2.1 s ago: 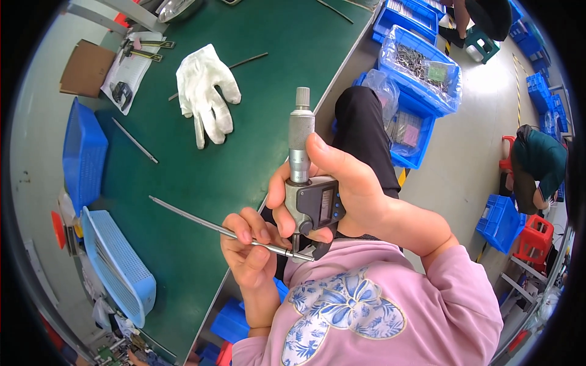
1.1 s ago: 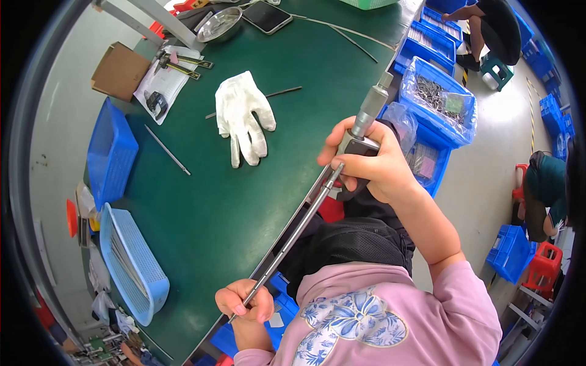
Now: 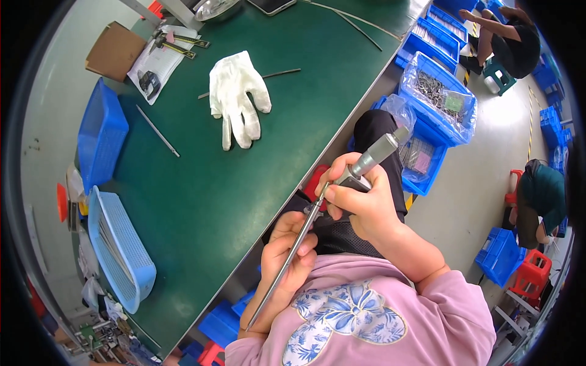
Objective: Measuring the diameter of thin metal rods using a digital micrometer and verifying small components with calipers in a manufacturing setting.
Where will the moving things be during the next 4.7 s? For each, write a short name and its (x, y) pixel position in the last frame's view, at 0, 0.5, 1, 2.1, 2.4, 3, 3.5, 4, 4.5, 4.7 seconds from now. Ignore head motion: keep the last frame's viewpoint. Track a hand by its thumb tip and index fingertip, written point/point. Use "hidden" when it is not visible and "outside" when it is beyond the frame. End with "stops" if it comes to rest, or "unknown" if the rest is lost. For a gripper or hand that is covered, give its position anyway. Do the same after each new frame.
long shiny steel rod: (291, 256) (259, 224) (245, 226) (253, 224) (254, 224) stops
gray digital micrometer: (355, 177) (359, 184) (367, 186) (349, 189) (349, 190) (343, 192) (344, 189) (341, 192) (343, 193) (345, 189)
left hand: (295, 236)/(294, 212) (283, 230)/(278, 200) (285, 228)/(280, 218) (296, 237)/(285, 222) unknown
right hand: (329, 192)/(334, 176) (333, 192)/(338, 178) (403, 139)/(347, 183) (372, 131)/(327, 193) (372, 131)/(325, 194) (359, 138)/(316, 196) (364, 135)/(314, 188) (356, 141)/(313, 195) (359, 142)/(317, 197) (356, 140)/(313, 194)

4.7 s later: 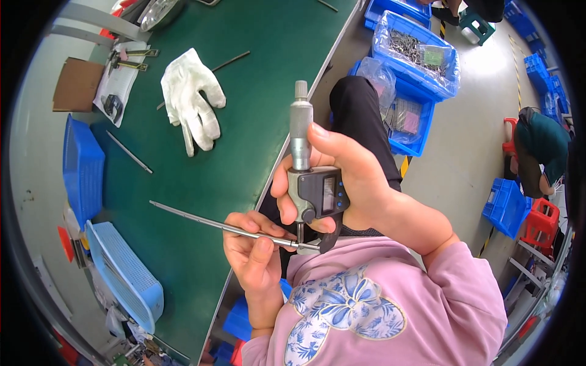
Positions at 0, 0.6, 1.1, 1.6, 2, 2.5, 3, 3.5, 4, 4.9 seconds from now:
long shiny steel rod: (233, 230) (196, 239) (201, 227) (199, 230) (199, 232) (225, 205) (254, 155) (261, 158) stops
gray digital micrometer: (309, 180) (198, 77) (146, 95) (136, 98) stops
thin flat metal file: (215, 69) (215, 69) (215, 69) (215, 69) (247, 28) outside (346, 108) (325, 105) (319, 109) (316, 104)
white work glove: (190, 96) (190, 96) (190, 96) (190, 96) (208, 63) (258, 20) stops
left hand: (263, 240)/(252, 225) (236, 234)/(224, 227) (245, 230)/(233, 220) (225, 227)/(202, 210) (233, 237)/(215, 221) (259, 194)/(253, 183) (293, 135)/(297, 124) (310, 131)/(307, 121) stops
right hand: (316, 119)/(279, 190) (193, 64)/(207, 64) (137, 93)/(153, 88) (219, 56)/(223, 48) (281, 35)/(274, 26) outside (375, 149)/(366, 143) (349, 154)/(348, 145) (349, 152)/(341, 144) (340, 153)/(332, 142)

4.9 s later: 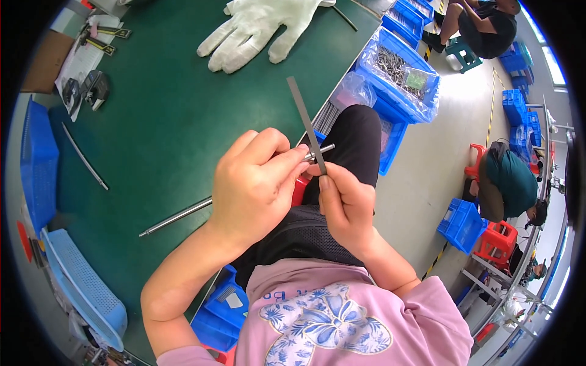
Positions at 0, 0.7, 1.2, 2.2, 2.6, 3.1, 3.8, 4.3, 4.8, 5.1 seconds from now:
thin flat metal file: (309, 131) (318, 151) (315, 151) (311, 138) (303, 136) (297, 136) (301, 136) (297, 123) (307, 140) (304, 143)
right hand: (323, 185)/(316, 173) (323, 192)/(318, 178) (326, 198)/(318, 182) (328, 190)/(320, 171) (320, 190)/(315, 170) (316, 189)/(312, 169) (313, 185)/(313, 166) (312, 178)/(312, 157) (313, 182)/(314, 162) (313, 185)/(314, 165)

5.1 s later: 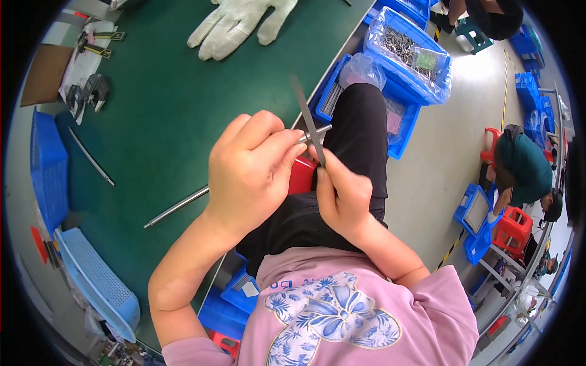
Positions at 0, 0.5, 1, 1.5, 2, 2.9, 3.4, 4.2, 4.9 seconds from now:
thin flat metal file: (310, 125) (372, 144) (312, 137) (317, 134) (308, 113) (324, 139) (323, 134) (317, 123) (299, 136)
left hand: (295, 145)/(295, 136) (293, 144)/(295, 133) (293, 144)/(293, 136) (295, 143)/(295, 133) (295, 145)/(295, 137) (298, 147)/(297, 136) (298, 146)/(296, 137) (298, 147)/(296, 142) (289, 152)/(286, 148)
right hand: (320, 168)/(319, 148) (371, 185)/(378, 152) (335, 191)/(328, 162) (341, 191)/(326, 153) (340, 185)/(323, 146) (347, 194)/(326, 151) (348, 197)/(329, 154) (346, 191)/(325, 151) (332, 192)/(312, 156)

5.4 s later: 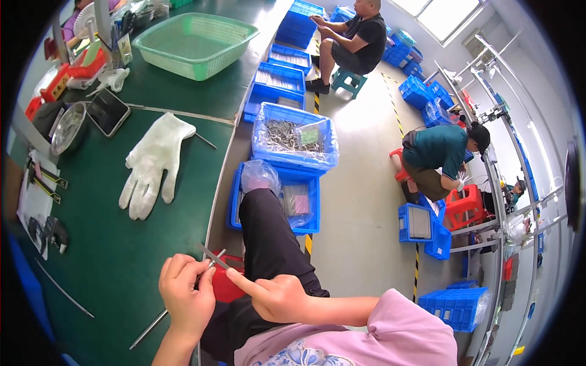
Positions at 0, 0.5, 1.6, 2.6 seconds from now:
right hand: (258, 293)/(230, 272) (259, 290)/(231, 270) (270, 287)/(241, 270) (248, 281)/(239, 278)

